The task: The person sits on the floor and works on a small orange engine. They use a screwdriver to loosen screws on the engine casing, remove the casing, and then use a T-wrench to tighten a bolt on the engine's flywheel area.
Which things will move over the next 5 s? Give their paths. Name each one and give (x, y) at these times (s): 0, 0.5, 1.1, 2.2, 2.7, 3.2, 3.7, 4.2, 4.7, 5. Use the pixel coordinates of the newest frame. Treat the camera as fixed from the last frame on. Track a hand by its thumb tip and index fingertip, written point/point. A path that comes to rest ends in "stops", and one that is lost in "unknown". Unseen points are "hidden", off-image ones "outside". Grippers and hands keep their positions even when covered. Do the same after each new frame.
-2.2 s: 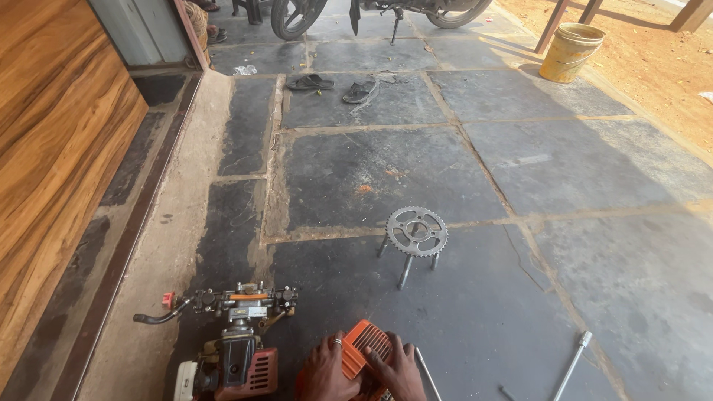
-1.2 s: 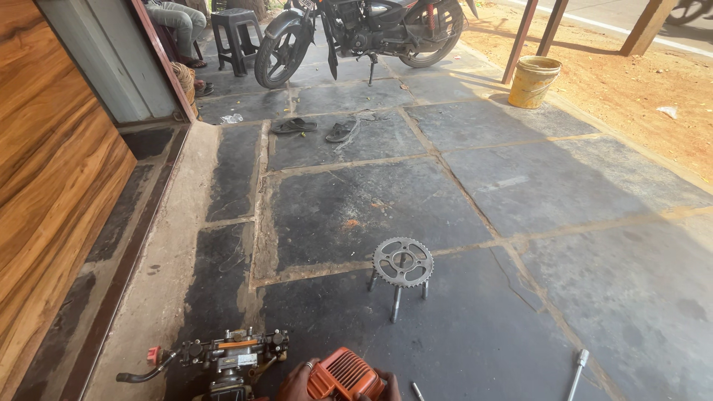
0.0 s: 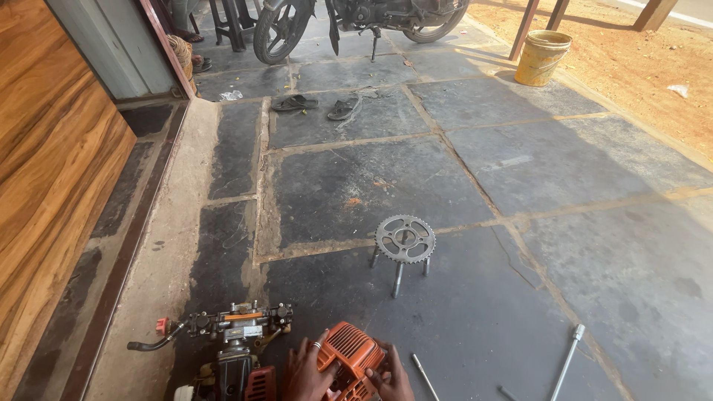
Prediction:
left hand: (340, 364)/(324, 330) (355, 393)/(323, 331) (359, 391)/(327, 326) (359, 376)/(330, 325) (348, 372)/(319, 326) (345, 379)/(321, 318) stops
right hand: (363, 367)/(375, 342) (363, 373)/(377, 344) outside outside outside/(368, 394) outside/(380, 393) outside outside outside/(414, 391) outside

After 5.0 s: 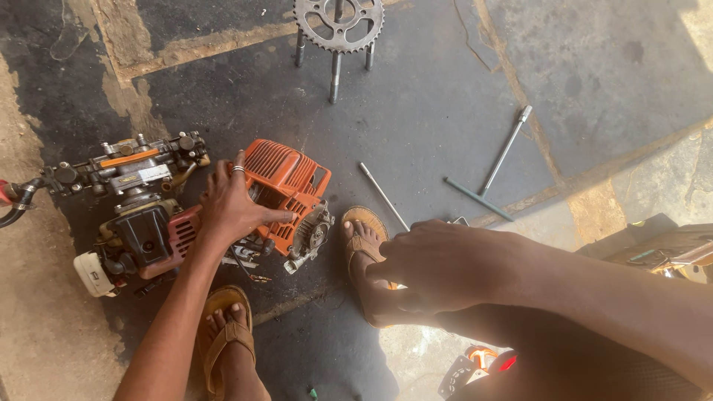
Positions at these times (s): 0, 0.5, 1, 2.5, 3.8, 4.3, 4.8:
left hand: (291, 221)/(238, 153) (295, 229)/(233, 156) (290, 234)/(226, 161) (298, 227)/(242, 158) (297, 220)/(238, 157) (295, 220)/(236, 158) (288, 221)/(232, 160)
right hand: (391, 303)/(383, 287) (339, 203)/(331, 200) (320, 204)/(319, 202) (321, 210)/(321, 211) (315, 206)/(316, 204) (315, 212)/(313, 205) (306, 211)/(308, 210)

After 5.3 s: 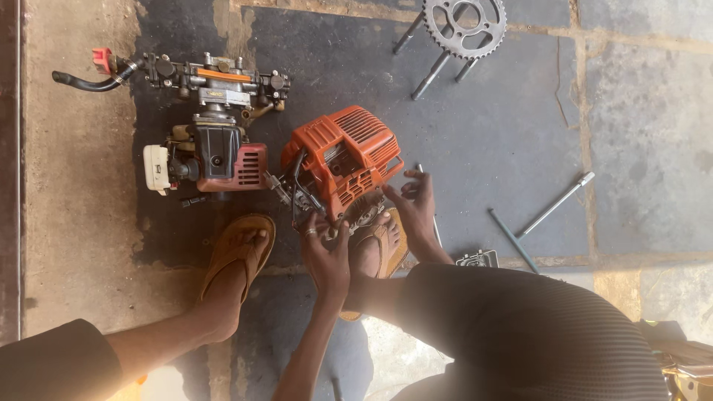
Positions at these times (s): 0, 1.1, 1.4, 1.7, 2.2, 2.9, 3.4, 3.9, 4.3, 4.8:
small engine with orange casing: (343, 165) (337, 153) (341, 154) (342, 155) (346, 157) (336, 149) (333, 140) (325, 163) (327, 169) (317, 157)
yellow and green screwdriver: hidden (420, 277) (420, 277) (420, 277) (420, 277) (420, 277) (420, 277) (420, 301) (418, 299) (408, 320)
left hand: (345, 225)/(320, 211) (355, 209)/(341, 203) (351, 214)/(336, 204) (351, 214)/(338, 204) (355, 214)/(341, 205) (351, 204)/(337, 208) (348, 153)/(342, 158) (333, 124)/(295, 103) (335, 122)/(303, 108) (319, 101)/(294, 91)
right hand: (383, 192)/(403, 178) (350, 194)/(346, 158) (354, 202)/(354, 168) (361, 204)/(359, 175) (360, 207)/(353, 171) (370, 174)/(349, 168) (413, 160)/(403, 140) (412, 349)/(419, 340) (411, 335)/(430, 313) (413, 338)/(412, 336)

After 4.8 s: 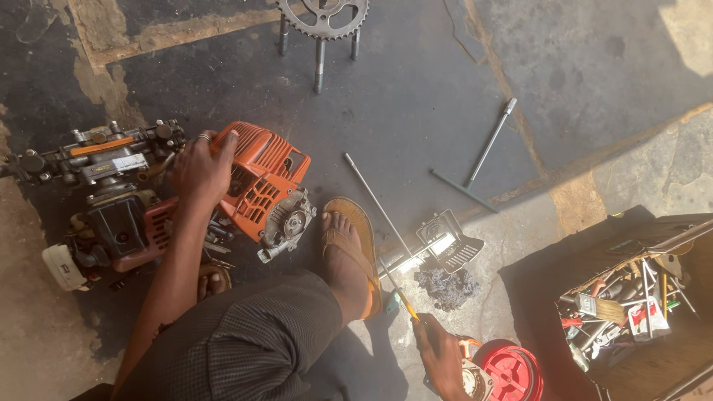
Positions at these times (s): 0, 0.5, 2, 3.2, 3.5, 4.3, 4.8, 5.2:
small engine with orange casing: (256, 192) (259, 185) (253, 181) (249, 177) (246, 179) (247, 182) (250, 181) (252, 177)
yellow and green screwdriver: (409, 307) (320, 245) (315, 240) (311, 228) (310, 229) (304, 237) stops
left hand: (233, 139)/(210, 137) (229, 133)/(214, 137) (214, 129)/(208, 138) (203, 130)/(201, 138) (200, 132)/(199, 145) (201, 133)/(198, 144) (205, 130)/(203, 143) (208, 126)/(206, 139)
right hand: (417, 324)/(418, 321) (340, 265)/(334, 243) (334, 246)/(329, 238) (334, 232)/(327, 235) (333, 230)/(326, 239) (321, 239)/(315, 249) (316, 245)/(312, 255) (315, 243)/(313, 256)

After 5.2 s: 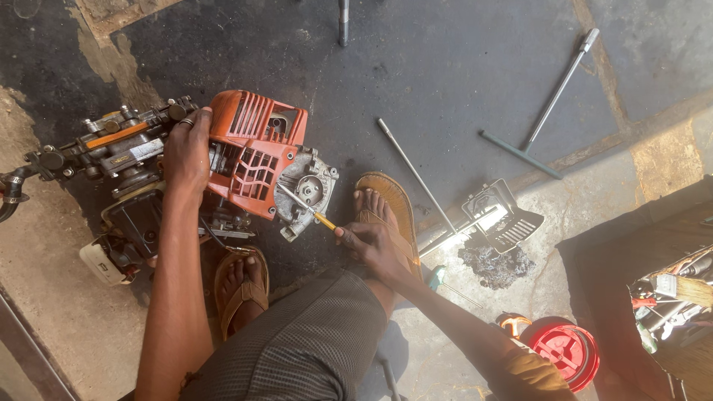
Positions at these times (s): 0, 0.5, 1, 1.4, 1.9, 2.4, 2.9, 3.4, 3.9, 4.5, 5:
small engine with orange casing: (262, 162) (260, 169) (259, 172) (260, 171) (262, 169) (260, 168) (260, 170) (276, 174) (300, 169) (295, 166) (284, 161)
yellow and green screwdriver: (326, 223) (346, 219) (364, 212) (333, 191) (332, 186) (336, 170) (324, 173) (335, 181) (351, 226) (371, 221) (336, 214)
left hand: (203, 110)/(208, 121) (193, 125)/(212, 132) (193, 135)/(211, 134) (194, 134)/(213, 126) (193, 133)/(211, 125) (192, 134)/(209, 124) (195, 131)/(213, 121) (231, 121)/(242, 111) (251, 115)/(262, 107) (247, 114)/(258, 110) (232, 112)/(254, 111)
right hand: (338, 231)/(337, 244) (352, 227)/(354, 221) (396, 247)/(384, 217) (369, 215)/(350, 190) (363, 190)/(354, 184) (360, 167)/(357, 168) (345, 164)/(343, 164) (354, 173)/(351, 173) (388, 241)/(374, 225) (407, 249)/(394, 223) (379, 238)/(356, 216)

